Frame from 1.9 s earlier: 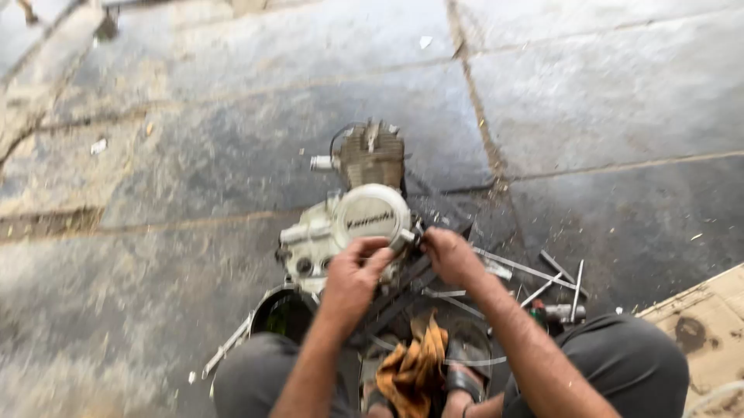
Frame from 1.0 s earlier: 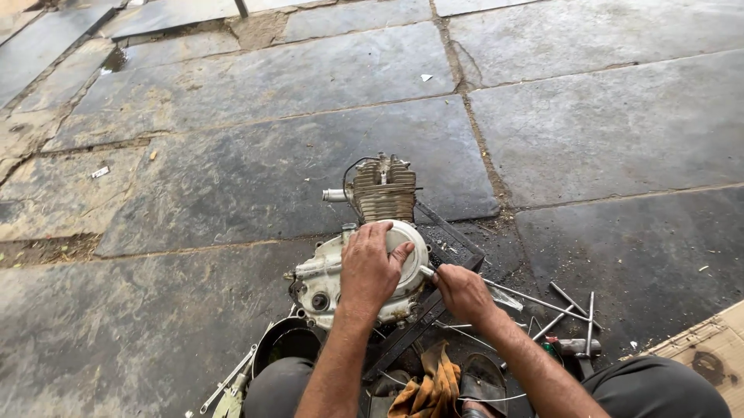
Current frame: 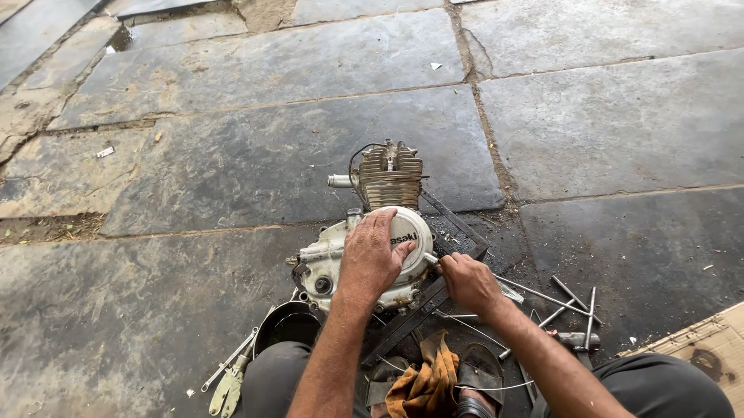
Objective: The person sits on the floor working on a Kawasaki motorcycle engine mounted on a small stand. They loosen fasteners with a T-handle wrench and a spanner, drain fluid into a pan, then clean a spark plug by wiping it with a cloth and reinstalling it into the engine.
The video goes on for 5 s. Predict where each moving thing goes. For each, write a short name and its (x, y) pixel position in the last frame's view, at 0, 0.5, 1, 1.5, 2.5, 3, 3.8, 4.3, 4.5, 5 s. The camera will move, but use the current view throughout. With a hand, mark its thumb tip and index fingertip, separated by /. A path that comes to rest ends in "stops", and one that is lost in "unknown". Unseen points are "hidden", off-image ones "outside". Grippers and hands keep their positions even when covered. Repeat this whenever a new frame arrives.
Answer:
long steel T-handle wrench: (546, 297) (546, 297) (546, 297) (546, 297) (546, 297) (546, 297) (529, 278) (594, 189) (552, 221) (588, 280)
orange cloth rag: (424, 384) (424, 384) (424, 384) (424, 384) (424, 384) (424, 384) (424, 384) (436, 363) (423, 368) (486, 373)
left hand: (416, 246)/(392, 209) (412, 246)/(387, 203) (414, 250)/(391, 197) (414, 253)/(391, 195) (412, 269)/(390, 201) (417, 269)/(397, 205) (469, 317)/(455, 283) (440, 388)/(435, 385) (435, 372)/(432, 369) (460, 342)/(454, 327)
right hand: (440, 265)/(449, 272) (440, 261)/(448, 267) (443, 258)/(450, 263) (442, 257)/(445, 257) (444, 373)/(444, 360) (561, 322)/(571, 323) (553, 313)/(557, 318) (570, 220)/(559, 225) (536, 246)/(523, 252) (530, 276)/(515, 283)

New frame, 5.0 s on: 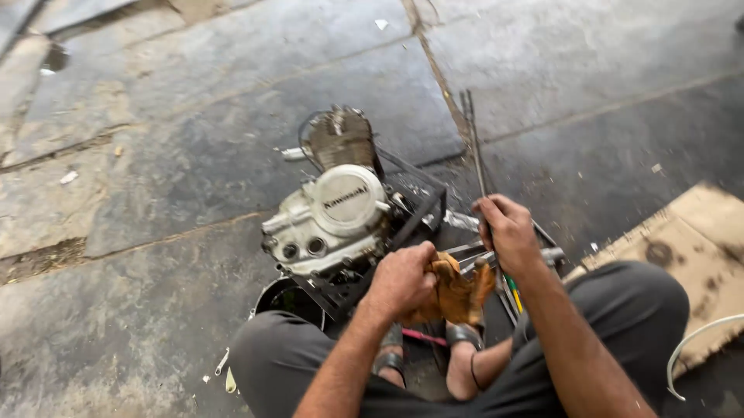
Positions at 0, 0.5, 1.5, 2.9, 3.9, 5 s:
long steel T-handle wrench: (481, 180) (457, 169) (436, 179) (417, 171) (496, 204) (446, 299)
orange cloth rag: (455, 290) (460, 215) (454, 185) (465, 239) (455, 273) (384, 234)
left hand: (435, 273)/(429, 261) (409, 176)/(414, 172) (410, 146)/(404, 126) (446, 195)/(448, 179) (449, 261)/(437, 232) (348, 204)/(330, 185)
right hand: (484, 202)/(474, 212) (466, 218)/(467, 204) (460, 223)/(456, 231) (504, 201)/(464, 183) (499, 190)/(482, 200) (422, 272)/(426, 272)

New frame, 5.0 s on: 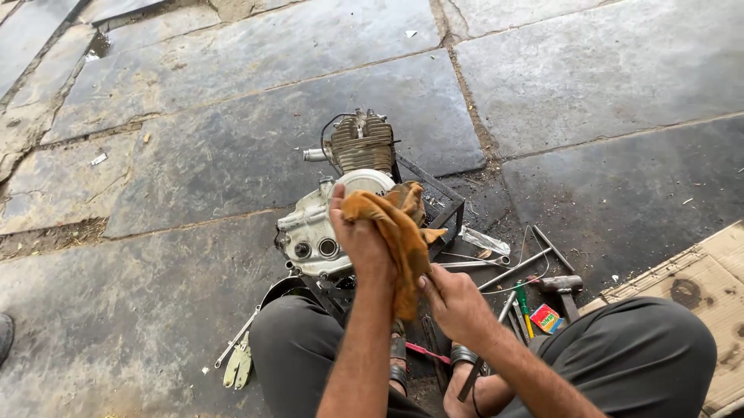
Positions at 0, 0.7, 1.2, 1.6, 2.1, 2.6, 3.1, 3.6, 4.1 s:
long steel T-handle wrench: (448, 297) (456, 262) (477, 216) (503, 240) (537, 185) (498, 204) (504, 209) (510, 197) (507, 193)
orange cloth rag: (393, 236) (377, 259) (434, 322) (461, 320) (455, 327) (396, 333) stops
left hand: (361, 203)/(345, 185) (352, 220)/(365, 217) (424, 265)/(435, 277) (462, 287)/(461, 295) (443, 293)/(444, 288) (417, 227)/(421, 217) (427, 225)/(427, 220) (432, 216)/(428, 203) (427, 216)/(425, 207)
right hand: (425, 277)/(429, 278) (447, 267)/(437, 243) (461, 222)/(457, 213) (584, 176)/(561, 177) (618, 134)/(613, 152) (571, 170)/(573, 184) (563, 188)/(557, 177) (572, 179)/(573, 170) (575, 176)/(575, 176)

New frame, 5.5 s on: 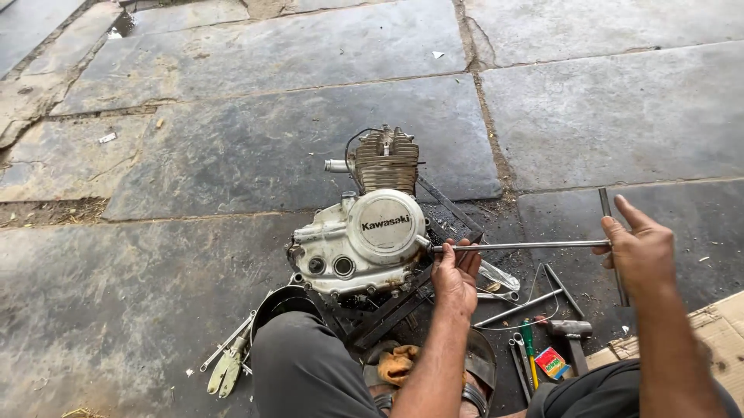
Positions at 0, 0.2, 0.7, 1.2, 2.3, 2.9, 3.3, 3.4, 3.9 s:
long steel T-handle wrench: (525, 245) (523, 235) (522, 239) (524, 232) (520, 229) (523, 231) (522, 228) (517, 222) (521, 236)
right hand: (611, 221)/(617, 202) (617, 224)/(607, 204) (603, 222)/(607, 204) (601, 231)/(601, 210) (618, 216)/(609, 201) (613, 204)/(605, 199) (617, 209)/(603, 199) (613, 209)/(598, 196) (603, 201)/(612, 188)

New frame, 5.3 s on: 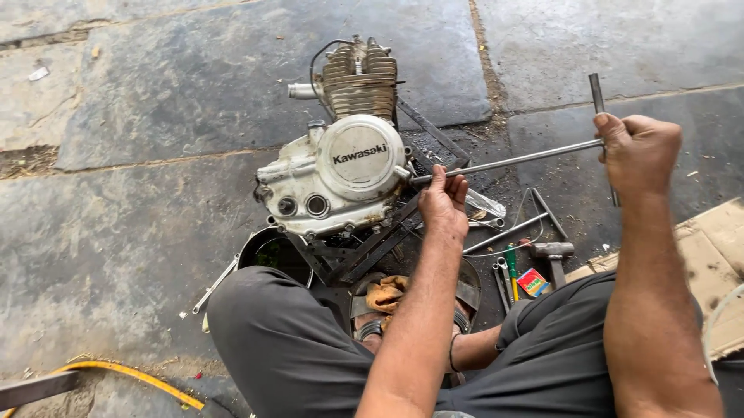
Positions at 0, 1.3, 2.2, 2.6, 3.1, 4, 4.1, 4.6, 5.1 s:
long steel T-handle wrench: (514, 160) (513, 159) (512, 139) (514, 145) (511, 147) (515, 149) stops
left hand: (432, 166)/(443, 171) (432, 165)/(447, 170) (524, 144)/(507, 137) (528, 153)/(514, 146) (524, 153)/(509, 147) (531, 157)/(508, 156) (531, 157)/(507, 156) (532, 155)/(506, 160) (534, 154)/(505, 162)
right hand: (593, 122)/(599, 122) (599, 128)/(605, 136) (606, 99)/(596, 82) (592, 125)/(593, 95) (575, 130)/(586, 95) (584, 97)/(584, 131) (581, 92)/(584, 130) (579, 93)/(582, 128) (576, 99)/(582, 111)

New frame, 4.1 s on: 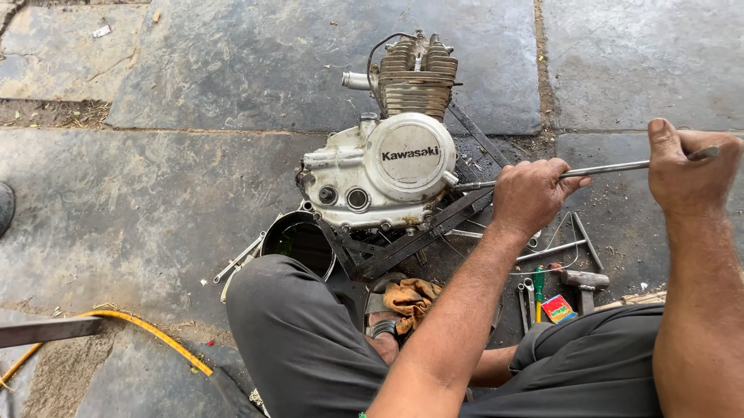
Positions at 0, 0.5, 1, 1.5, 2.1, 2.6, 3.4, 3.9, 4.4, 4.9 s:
long steel T-handle wrench: (572, 173) (574, 173) (577, 173) (574, 173) (580, 174) (579, 171) (598, 156) (616, 242) (588, 255) (589, 251)
orange cloth rag: (410, 302) (410, 302) (410, 302) (410, 302) (410, 302) (410, 302) (410, 302) (430, 309) (417, 308) (411, 309)
left hand: (590, 185)/(562, 179) (592, 183)/(560, 184) (595, 183)/(559, 185) (592, 183)/(557, 186) (597, 182)/(561, 185) (597, 181)/(561, 186) (593, 208)/(576, 159) (453, 292)/(440, 282) (437, 327)/(432, 309) (425, 328)/(415, 318)
right hand: (660, 124)/(654, 166) (657, 125)/(653, 163) (651, 132)/(655, 145) (649, 132)/(659, 144) (653, 133)/(661, 145) (653, 131)/(661, 151) (696, 122)/(695, 156) (655, 268)/(629, 284) (575, 274)/(592, 269) (487, 248)/(482, 236)

